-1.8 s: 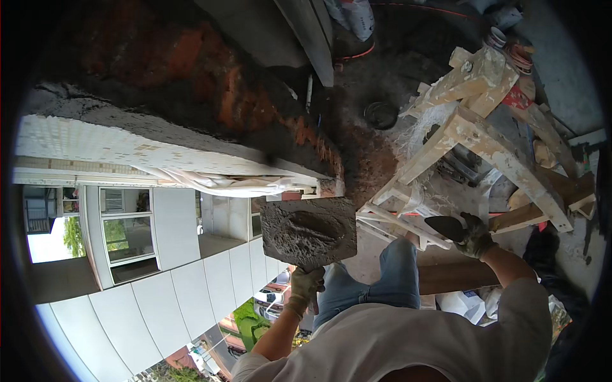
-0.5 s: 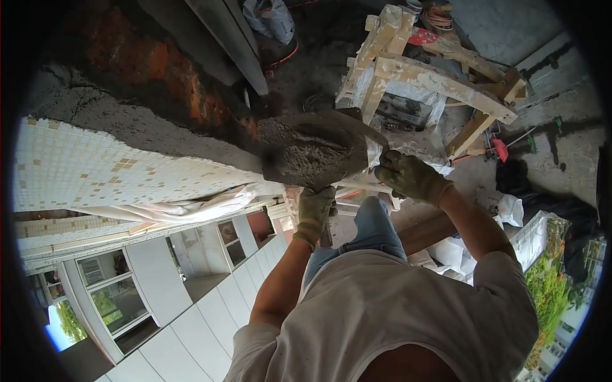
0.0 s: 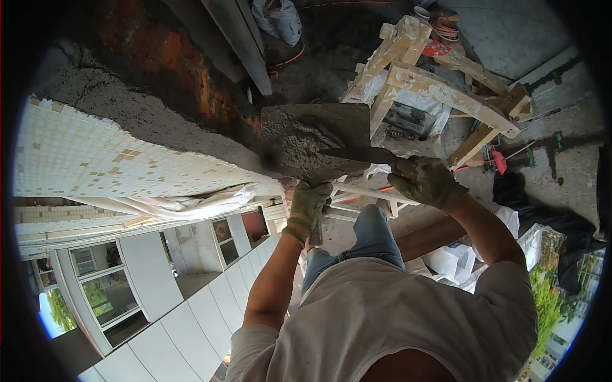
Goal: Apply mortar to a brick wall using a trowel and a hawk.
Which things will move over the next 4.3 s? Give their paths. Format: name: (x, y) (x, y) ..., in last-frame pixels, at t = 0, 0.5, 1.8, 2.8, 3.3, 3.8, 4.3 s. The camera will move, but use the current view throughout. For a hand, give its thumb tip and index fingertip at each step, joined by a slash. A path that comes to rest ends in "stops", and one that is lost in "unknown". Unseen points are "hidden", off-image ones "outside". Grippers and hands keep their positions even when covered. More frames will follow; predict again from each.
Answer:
square mortar hawk: (316, 142) (326, 148) (158, 146) (151, 153) (152, 153) (151, 152) (164, 188)
pointed trowel with wooden handle: (363, 155) (363, 138) (101, 58) (67, 58) (78, 61) hidden (175, 61)
left hand: (331, 184)/(328, 185) (335, 193)/(335, 195) (202, 200)/(205, 200) (195, 201)/(202, 207) (194, 204)/(200, 204) (191, 210)/(194, 205) (200, 239)/(202, 238)
right hand: (396, 180)/(397, 171) (381, 163)/(381, 154) (174, 63)/(194, 34) (96, 37)/(135, 38) (114, 45)/(160, 29) outside (204, 75)/(201, 73)

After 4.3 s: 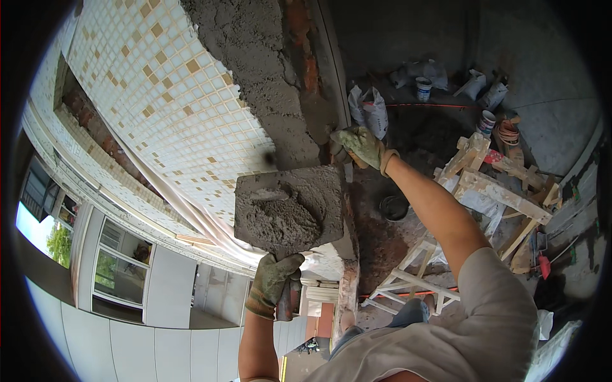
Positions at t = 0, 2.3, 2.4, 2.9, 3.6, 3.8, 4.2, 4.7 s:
square mortar hawk: (290, 209) (302, 176) stops
pointed trowel with wooden handle: (323, 124) (249, 22) (250, 16) (274, 68) (258, 46) (255, 38) (249, 30) (280, 85)
left hand: (302, 257)/(301, 259) (324, 224)/(322, 228) stops
right hand: (342, 144)/(338, 142) (281, 32)/(317, 31) (291, 23)/(320, 17) (325, 97)/(327, 105) (294, 52)/(331, 59) (296, 54)/(327, 59) (296, 45)/(317, 51) (312, 97)/(327, 109)

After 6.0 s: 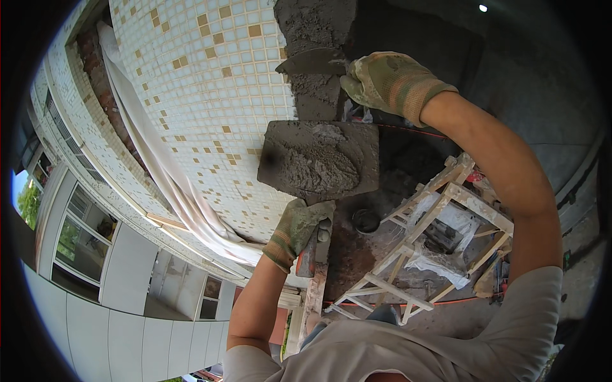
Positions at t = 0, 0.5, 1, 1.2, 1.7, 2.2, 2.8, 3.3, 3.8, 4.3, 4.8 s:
square mortar hawk: (319, 160) (319, 160) (320, 160) (320, 160) (320, 160) (322, 165) (337, 185) (340, 198) (322, 182) (327, 184) (331, 181)
pointed trowel with wooden handle: (318, 63) (337, 123) (336, 25) (342, 1) (334, 6) (374, 118) (373, 170) (375, 97) (338, 75) (359, 83) (354, 11)
right hand: (375, 89)/(350, 80) (375, 134)/(384, 133) (366, 47)/(387, 61) (372, 37)/(395, 41) (374, 40)/(391, 49) (408, 149)/(411, 149) (418, 202)/(409, 196) (384, 139)/(381, 131) (355, 105)/(341, 105) (389, 106)/(389, 110) (385, 17)/(403, 39)

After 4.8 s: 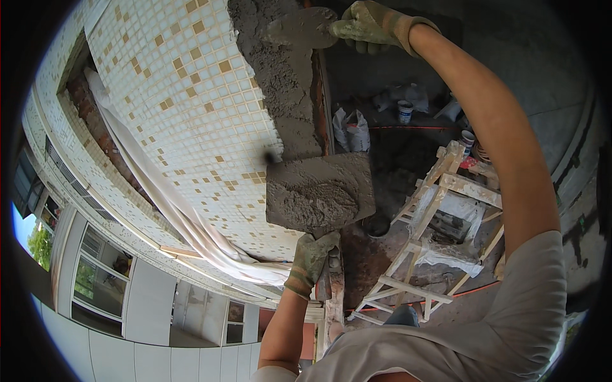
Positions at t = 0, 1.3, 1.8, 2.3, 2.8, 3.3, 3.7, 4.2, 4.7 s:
square mortar hawk: (320, 193) (311, 190) (308, 199) (307, 194) (307, 186) (309, 190) (332, 201) (373, 216) (374, 201)
pointed trowel with wooden handle: (306, 29) (329, 104) (321, 134) (316, 125) (286, 42) (305, 112) (369, 226) (388, 223) (428, 223)
left hand: (338, 235)/(335, 238) (328, 231)/(326, 233) (325, 236)/(322, 239) (323, 234)/(322, 235) (324, 226)/(322, 229) (326, 229)/(324, 231) (347, 243)/(346, 243) (383, 250)/(382, 252) (379, 241)/(379, 243)
right hand: (336, 28)/(359, 44) (359, 118)/(365, 132) (345, 145)/(363, 153) (345, 140)/(352, 137) (330, 56)/(330, 52) (352, 138)/(358, 134) (405, 240)/(403, 234) (416, 239)/(420, 235) (450, 238)/(450, 224)

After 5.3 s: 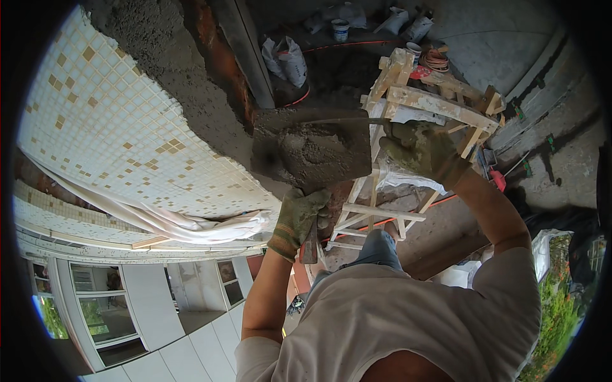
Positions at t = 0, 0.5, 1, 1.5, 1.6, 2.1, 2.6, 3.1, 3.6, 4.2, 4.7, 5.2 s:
square mortar hawk: (312, 147) (291, 144) (210, 127) (198, 113) (202, 108) (197, 113) (195, 129) (194, 125) (195, 132) (195, 128) (196, 127) (202, 132)
pointed trowel with wooden handle: (349, 121) (345, 150) (207, 25) hidden hidden hidden hidden outside outside outside hidden (207, 77)
left hand: (328, 192)/(327, 194) (316, 199)/(316, 199) (247, 185)/(247, 186) (234, 162)/(234, 162) (236, 160)/(236, 160) (232, 165)/(234, 164) (230, 173)/(227, 172) (228, 170)/(227, 170) (229, 176)/(229, 174) (229, 173)/(229, 173) (229, 173)/(229, 172) (235, 178)/(233, 176)
right hand: (390, 149)/(393, 140) (384, 157)/(381, 138) (283, 53)/(271, 42) unknown

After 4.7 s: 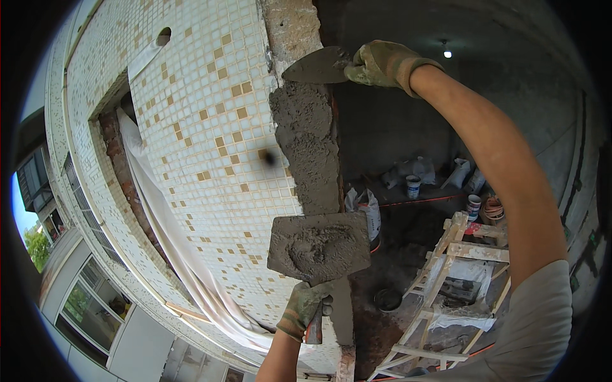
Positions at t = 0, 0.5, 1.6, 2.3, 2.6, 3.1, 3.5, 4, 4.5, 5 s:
square mortar hawk: (318, 247) (324, 252) (362, 285) (366, 282) (360, 274) (341, 268) (309, 238) stops
pointed trowel with wooden handle: (319, 67) (341, 218) (360, 286) (391, 242) (383, 247) (320, 144) (308, 99) (299, 142) (300, 122) (318, 138)
left hand: (332, 286)/(331, 285) (338, 289)/(335, 288) (377, 322)/(376, 324) (379, 318)/(378, 320) (369, 318)/(367, 323) (355, 309)/(355, 309) (324, 277)/(322, 278) stops
right hand: (351, 71)/(370, 76) (375, 231)/(385, 226) (393, 300)/(389, 293) (412, 271)/(415, 268) (421, 264)/(418, 253) (363, 195)/(355, 189) (329, 118)/(324, 133) (311, 159)/(309, 176) (320, 135)/(316, 154) (346, 148)/(341, 163)

